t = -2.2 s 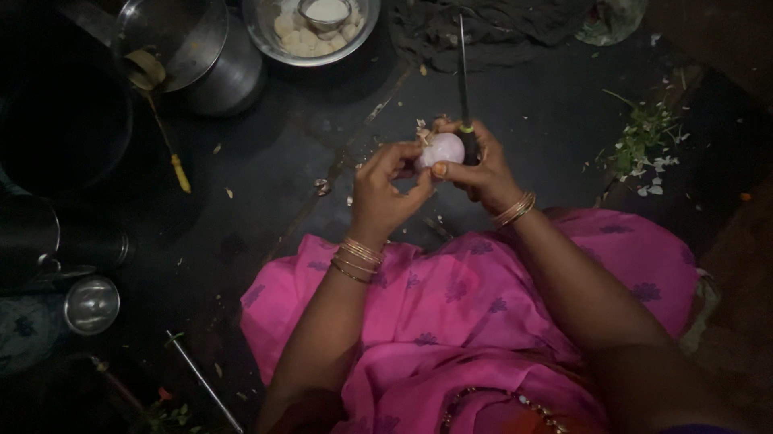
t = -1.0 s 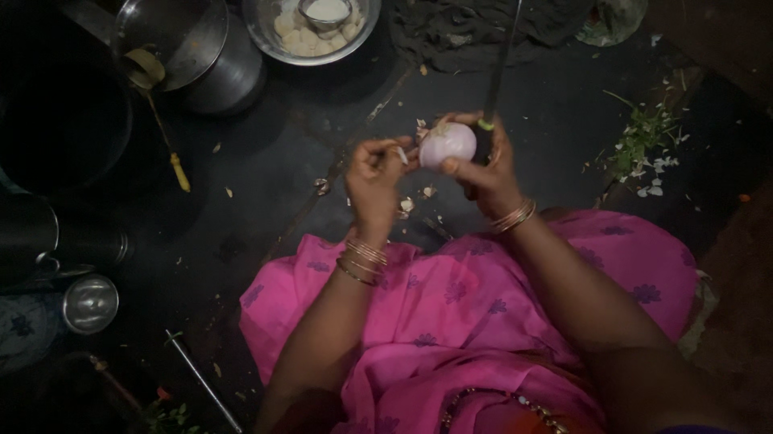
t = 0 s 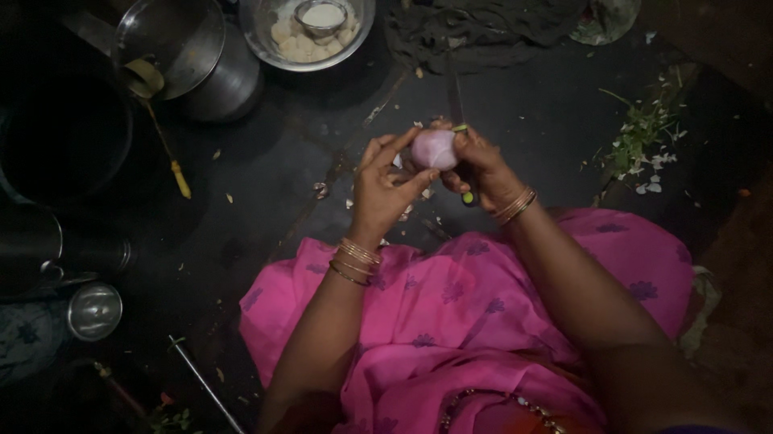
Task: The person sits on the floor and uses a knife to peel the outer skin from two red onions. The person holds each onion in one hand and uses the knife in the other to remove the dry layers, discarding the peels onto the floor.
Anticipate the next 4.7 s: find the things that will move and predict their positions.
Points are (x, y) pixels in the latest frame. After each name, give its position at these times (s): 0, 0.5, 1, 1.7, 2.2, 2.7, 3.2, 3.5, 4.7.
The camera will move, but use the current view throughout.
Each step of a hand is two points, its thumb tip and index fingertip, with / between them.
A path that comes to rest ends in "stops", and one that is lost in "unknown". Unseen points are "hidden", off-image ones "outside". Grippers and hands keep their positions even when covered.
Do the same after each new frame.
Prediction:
large pale purple onion: (434, 149) (432, 157) (430, 161) (438, 149) (428, 149) (443, 141) (440, 152) (436, 160) (377, 142)
knife with black and green handle: (459, 121) (454, 121) (446, 134) (463, 117) (457, 118) (462, 116) (458, 121) (453, 126) (440, 113)
left hand: (435, 176)/(417, 130) (428, 173)/(417, 133) (417, 176)/(415, 132) (416, 160)/(409, 136) (397, 152)/(393, 149) (403, 146)/(382, 114) (426, 170)/(418, 140) (408, 164)/(411, 148) (368, 153)/(377, 115)
right hand: (460, 133)/(436, 132) (432, 189)/(435, 132) (417, 189)/(424, 140) (427, 180)/(436, 130) (419, 180)/(435, 123) (473, 123)/(429, 137) (460, 131)/(435, 130) (445, 148)/(432, 129) (433, 155)/(432, 120)

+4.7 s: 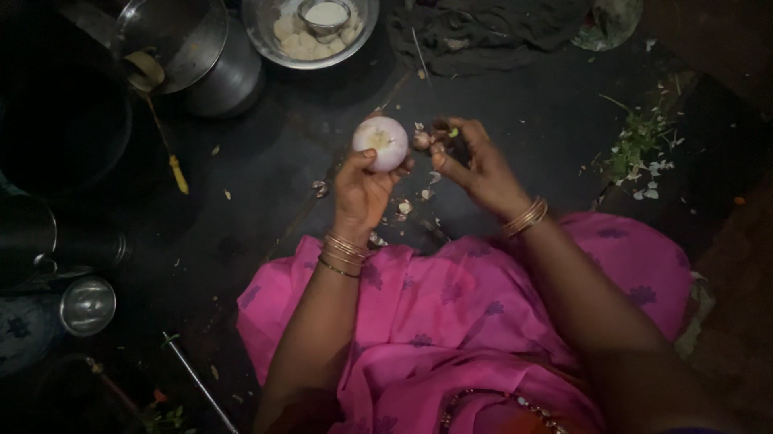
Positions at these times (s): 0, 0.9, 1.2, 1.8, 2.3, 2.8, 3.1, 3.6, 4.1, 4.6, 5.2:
large pale purple onion: (380, 143) (390, 158) (388, 148) (391, 153) (390, 144) (383, 146) (380, 144) (368, 149) (361, 141) stops
knife with black and green handle: (444, 116) (418, 143) (426, 141) (415, 142) (416, 147) (407, 164) (403, 169) (392, 196) (395, 185) (394, 149) (396, 171)
left hand: (371, 153)/(381, 116) (402, 178)/(375, 132) (398, 156)/(383, 119) (394, 160)/(384, 124) (364, 161)/(372, 122) (337, 153)/(365, 122) (315, 148)/(362, 124) (320, 137)/(354, 118) (317, 145)/(347, 126) (302, 147)/(341, 127) (288, 147)/(335, 122)
right hand: (437, 157)/(436, 122) (427, 166)/(435, 143) (429, 160)/(429, 143) (420, 164)/(425, 142) (424, 170)/(423, 151) (415, 183)/(412, 166) (412, 187)/(406, 173) (406, 207)/(404, 190) (409, 196)/(409, 177) (416, 185)/(415, 162) (408, 198)/(401, 175)

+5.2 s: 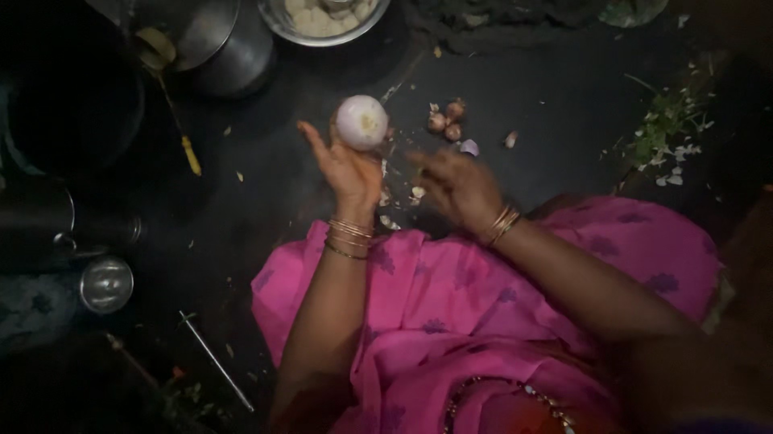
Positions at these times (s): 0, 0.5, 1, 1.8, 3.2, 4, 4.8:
large pale purple onion: (361, 122) (287, 95) (257, 81) (338, 122) stops
small red onion: (436, 122) (436, 122) (436, 122) (418, 67) (438, 113) (427, 108) (421, 116)
knife with black and green handle: (405, 157) (477, 87) (579, 56) (540, 81) (432, 135) (426, 157) (426, 161)
left hand: (296, 132)/(343, 107) (300, 77)/(286, 86) (259, 77)/(237, 95) (401, 95)/(403, 77) (385, 114)/(409, 117) (383, 117)/(402, 126) (358, 118)/(399, 129)
right hand: (417, 184)/(410, 161) (471, 114)/(473, 92) (561, 73)/(555, 59) (525, 99)/(517, 90) (438, 144)/(437, 162) (423, 170)/(417, 180) (428, 173)/(418, 184)

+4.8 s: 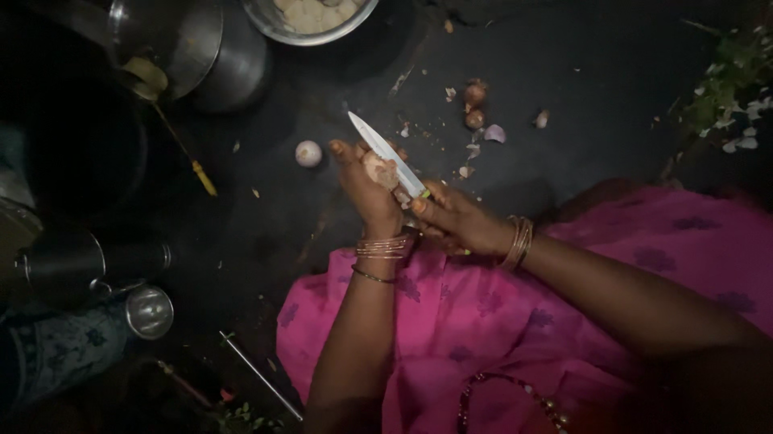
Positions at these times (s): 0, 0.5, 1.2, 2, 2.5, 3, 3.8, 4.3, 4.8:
small red onion: (380, 169) (381, 174) (385, 168) (362, 171) (375, 164) (386, 139) (358, 173) (367, 158) (389, 156)
knife with black and green handle: (414, 184) (416, 186) (413, 182) (400, 211) (432, 135) (444, 119) (438, 135) (405, 156) (412, 167)
left hand: (327, 149)/(380, 148) (324, 151)/(392, 159) (316, 150)/(370, 147) (310, 160)/(371, 146) (328, 134)/(370, 123) (414, 136)/(387, 102) (365, 143)/(379, 136) (355, 146)/(381, 136) (374, 152)/(378, 144)
right hand: (416, 202)/(410, 209) (417, 201)/(411, 211) (417, 198)/(414, 207) (404, 220)/(399, 225) (440, 158)/(446, 142) (438, 151)/(429, 147) (442, 148)/(431, 144) (419, 167)/(412, 192) (423, 177)/(420, 206)

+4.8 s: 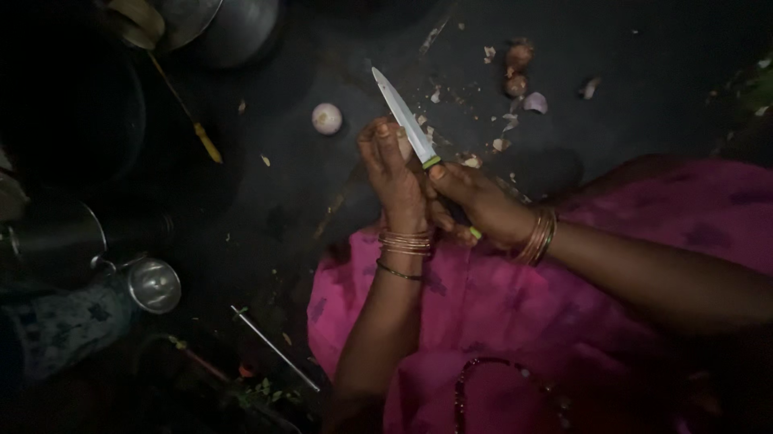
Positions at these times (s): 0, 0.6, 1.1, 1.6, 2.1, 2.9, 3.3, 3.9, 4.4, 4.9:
small red onion: (402, 143) (409, 151) (404, 145) (407, 154) (400, 138) (376, 133) (369, 124) (400, 125) (463, 118) (459, 134)
knife with black and green handle: (425, 152) (418, 153) (413, 164) (454, 109) (430, 109) (417, 116) (450, 137) (478, 76) (479, 53) (448, 90)
left hand: (384, 133)/(388, 124) (379, 134)/(386, 128) (381, 133)/(390, 127) (383, 136)/(397, 121) (401, 132)/(390, 110) (336, 121)/(366, 110) (316, 127)/(367, 106) (345, 110)/(401, 108) (429, 110)/(431, 89) (436, 130)/(437, 115)
right hand: (437, 164)/(432, 195) (433, 166)/(431, 195) (426, 177)/(425, 200) (444, 142)/(460, 134) (424, 163)/(433, 151) (434, 158)/(432, 141) (438, 172)/(444, 156) (442, 159)/(457, 114) (454, 147)/(464, 93) (455, 165)/(463, 108)

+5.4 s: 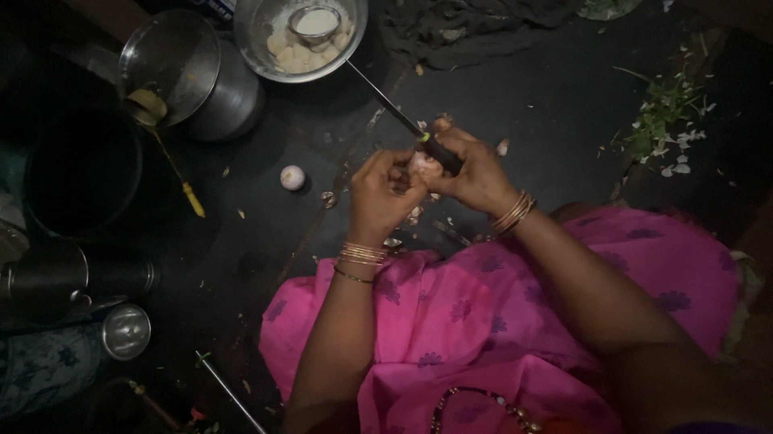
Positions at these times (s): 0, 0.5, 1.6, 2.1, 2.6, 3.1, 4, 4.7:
small red onion: (424, 166) (431, 156) (426, 161) (435, 147) (429, 153) (430, 146) (428, 152) (435, 146)
knife with black and green handle: (413, 128) (428, 111) (433, 113) (455, 91) (453, 97) (463, 94) (456, 103) (470, 89)
left hand: (417, 171)/(409, 156) (418, 166)/(411, 147) (380, 157)/(379, 157) (386, 161)/(380, 143) (420, 162)/(413, 142) (414, 158)/(408, 142) (407, 159)/(402, 153) (384, 151)/(388, 159)
right hand: (424, 182)/(427, 148) (421, 170)/(431, 139) (433, 183)/(426, 141) (441, 162)/(436, 127) (427, 173)/(432, 125) (427, 167)/(436, 128) (420, 178)/(433, 135) (439, 156)/(439, 127)

